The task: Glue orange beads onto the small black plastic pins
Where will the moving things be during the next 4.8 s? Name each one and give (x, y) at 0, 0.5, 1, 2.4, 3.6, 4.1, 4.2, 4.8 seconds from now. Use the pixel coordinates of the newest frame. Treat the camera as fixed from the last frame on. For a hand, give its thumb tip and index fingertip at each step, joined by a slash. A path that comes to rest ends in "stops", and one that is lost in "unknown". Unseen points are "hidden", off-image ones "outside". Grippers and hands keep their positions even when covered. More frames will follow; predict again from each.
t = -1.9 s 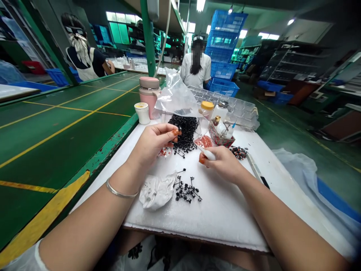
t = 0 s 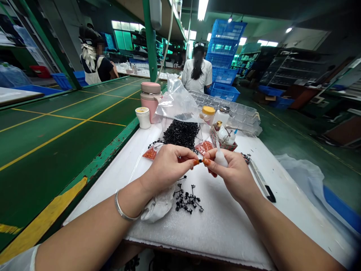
white glue bottle with thin nozzle: (220, 157) (220, 157) (220, 157) (218, 163) (223, 163) (238, 138) (252, 136) (259, 132)
small black plastic pin: (201, 160) (200, 160) (200, 159) (199, 158) (200, 159) (196, 153) (196, 154) (198, 157)
left hand: (198, 161)/(201, 164) (196, 161)/(199, 163) (195, 161)/(199, 163) (198, 160)/(200, 163) (199, 160)/(200, 163) (198, 154)/(197, 156) (199, 154)/(198, 157) (200, 157)/(199, 159)
right hand: (202, 160)/(204, 163) (201, 159)/(204, 162) (200, 159)/(203, 162) (204, 160)/(201, 161) (206, 160)/(204, 157) (228, 135)/(228, 131) (239, 131)/(238, 129) (244, 128)/(243, 127)

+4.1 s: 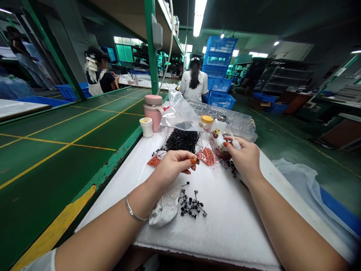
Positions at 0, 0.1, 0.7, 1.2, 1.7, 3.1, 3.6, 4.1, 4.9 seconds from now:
white glue bottle with thin nozzle: (236, 145) (248, 143) (254, 139) (273, 153) (268, 154) (282, 135) (224, 146) (213, 161) (212, 161)
thin metal rod: hidden hidden (230, 141) (227, 155) (224, 153) (245, 135) hidden hidden hidden
right hand: (227, 142)/(226, 138) (236, 138)/(235, 137) (241, 135)/(239, 135) (252, 143)/(254, 142) (248, 143)/(248, 143) (262, 128)/(261, 129) (209, 144)/(207, 142) (195, 157)/(194, 159) (194, 159)/(196, 162)

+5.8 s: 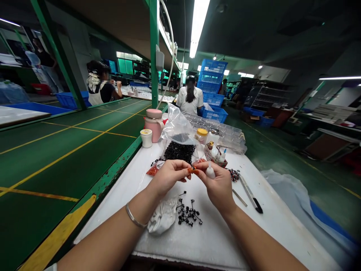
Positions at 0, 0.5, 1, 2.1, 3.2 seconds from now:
small black plastic pin: (192, 169) (193, 169) (192, 169) (193, 169) (203, 194)
left hand: (196, 170)/(194, 174) (197, 169)/(193, 174) (196, 169)/(192, 173) (195, 170)/(195, 172) (186, 161)/(188, 162)
right hand: (194, 170)/(194, 170) (193, 167)/(193, 170) (193, 169)/(193, 171) (196, 166)/(195, 166) (205, 187)/(204, 186)

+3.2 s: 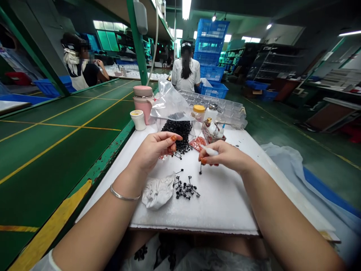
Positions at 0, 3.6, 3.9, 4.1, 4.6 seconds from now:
white glue bottle with thin nozzle: (211, 152) (221, 138) (230, 134) (245, 130) (235, 133)
right hand: (202, 162)/(201, 162) (214, 141)/(216, 145) (222, 136)/(218, 136) (232, 127)/(229, 130) (222, 131)/(221, 137)

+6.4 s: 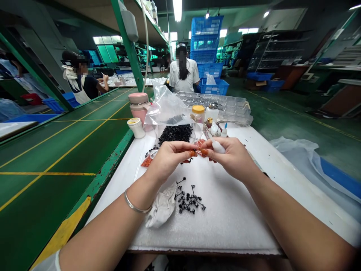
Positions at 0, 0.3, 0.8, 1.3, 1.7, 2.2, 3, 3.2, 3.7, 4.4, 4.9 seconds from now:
white glue bottle with thin nozzle: (218, 147) (216, 147) (214, 149) (215, 148) (217, 145) (216, 146) (215, 149) (216, 147) (212, 148) (213, 152) (218, 145)
small black plastic pin: (196, 153) (197, 150) (197, 153) (185, 167) hidden hidden hidden hidden hidden hidden hidden
small black plastic pin: (182, 180) (182, 180) (182, 180) (182, 180) (182, 180) (191, 177) (196, 155) (196, 154) (195, 155) (196, 157) (195, 154)
left hand: (196, 153)/(199, 148) (201, 152)/(200, 146) (198, 155)/(199, 155) (189, 165)/(190, 168) (174, 143)/(178, 137) (186, 177)/(187, 180) (196, 158)/(198, 154) (196, 157)/(199, 151) (199, 158)/(197, 150) (199, 157)/(199, 159) (197, 151)/(196, 157)
right hand: (201, 150)/(200, 153) (198, 150)/(200, 155) (200, 153)/(201, 157) (201, 152)/(202, 155) (203, 149)/(204, 152) (203, 149)/(203, 151) (200, 153)/(200, 156) (201, 151)/(199, 151) (195, 156)/(197, 156) (197, 156)/(197, 155) (200, 148)/(203, 152)

